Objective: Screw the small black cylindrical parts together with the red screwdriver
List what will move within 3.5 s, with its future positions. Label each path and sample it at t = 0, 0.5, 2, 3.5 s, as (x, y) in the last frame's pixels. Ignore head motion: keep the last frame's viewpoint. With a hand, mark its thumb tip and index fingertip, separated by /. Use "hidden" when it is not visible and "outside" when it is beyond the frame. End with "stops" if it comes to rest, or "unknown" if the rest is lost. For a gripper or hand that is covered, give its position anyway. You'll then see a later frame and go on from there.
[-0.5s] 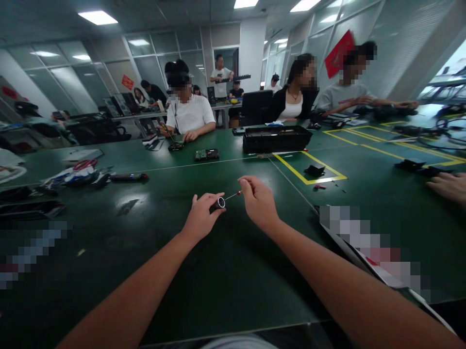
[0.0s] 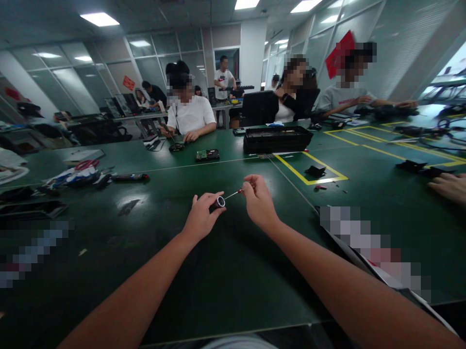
left hand: (223, 208)/(225, 193) (223, 209)/(227, 194) (227, 211)/(230, 195) (229, 210)/(227, 207)

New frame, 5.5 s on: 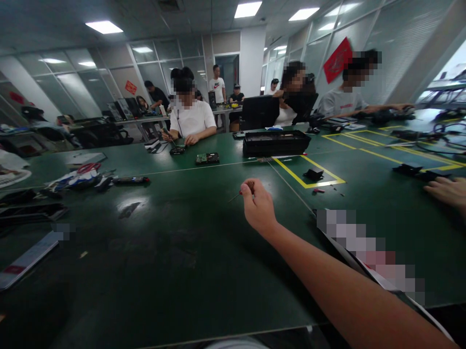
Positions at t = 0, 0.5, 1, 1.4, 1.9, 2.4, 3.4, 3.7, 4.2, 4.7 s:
red screwdriver: (241, 194) (242, 194) (242, 193) (244, 185) (248, 190) (242, 193) (240, 196) stops
small black cylinder with silver rim: hidden hidden (49, 254) (174, 204) (228, 205) (225, 203) (220, 203) stops
right hand: (244, 186)/(241, 189) (244, 186)/(241, 189) (241, 185)/(239, 186) (244, 185)/(242, 179) (255, 182)/(250, 184) (245, 186)/(244, 188) (247, 187)/(239, 187) (244, 185)/(240, 184) stops

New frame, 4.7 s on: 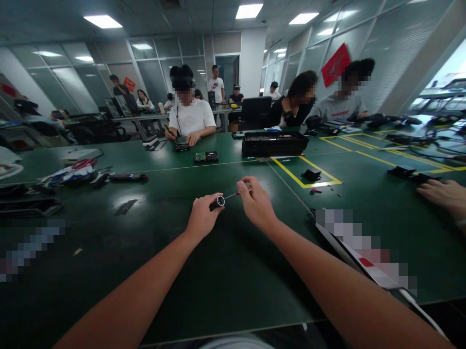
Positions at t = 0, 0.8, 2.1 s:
red screwdriver: (237, 193) (245, 189) (247, 187)
left hand: (222, 206)/(224, 194) (222, 207)/(226, 196) (234, 225)/(233, 220)
right hand: (241, 183)/(238, 185) (254, 177)/(248, 184) (255, 176)/(250, 181)

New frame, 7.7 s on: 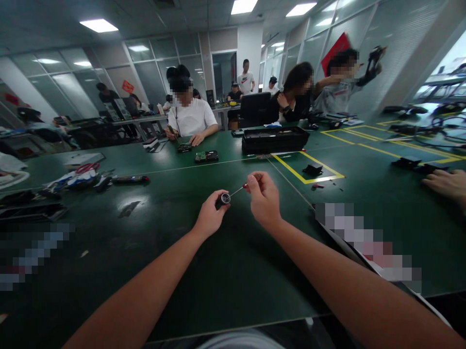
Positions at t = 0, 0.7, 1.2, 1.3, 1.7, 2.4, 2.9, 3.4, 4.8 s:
right hand: (250, 176)/(247, 180) (243, 179)/(243, 183) (242, 180)/(241, 183) (242, 180)/(241, 183) (241, 180)/(239, 187) (243, 183)/(236, 180) (241, 183)/(237, 184) (257, 174)/(252, 181) (246, 180)/(241, 185)

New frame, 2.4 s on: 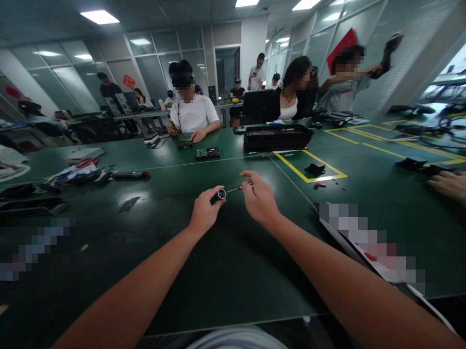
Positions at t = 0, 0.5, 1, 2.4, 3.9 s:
red screwdriver: (239, 188) (239, 189) (250, 183) (242, 188) (251, 173)
small round black cap: (222, 194) (223, 195) (227, 194) (224, 197) (242, 206)
right hand: (244, 180)/(238, 177) (242, 180)/(238, 181) (259, 172)/(254, 179) (247, 177)/(242, 182) (256, 170)/(255, 170)

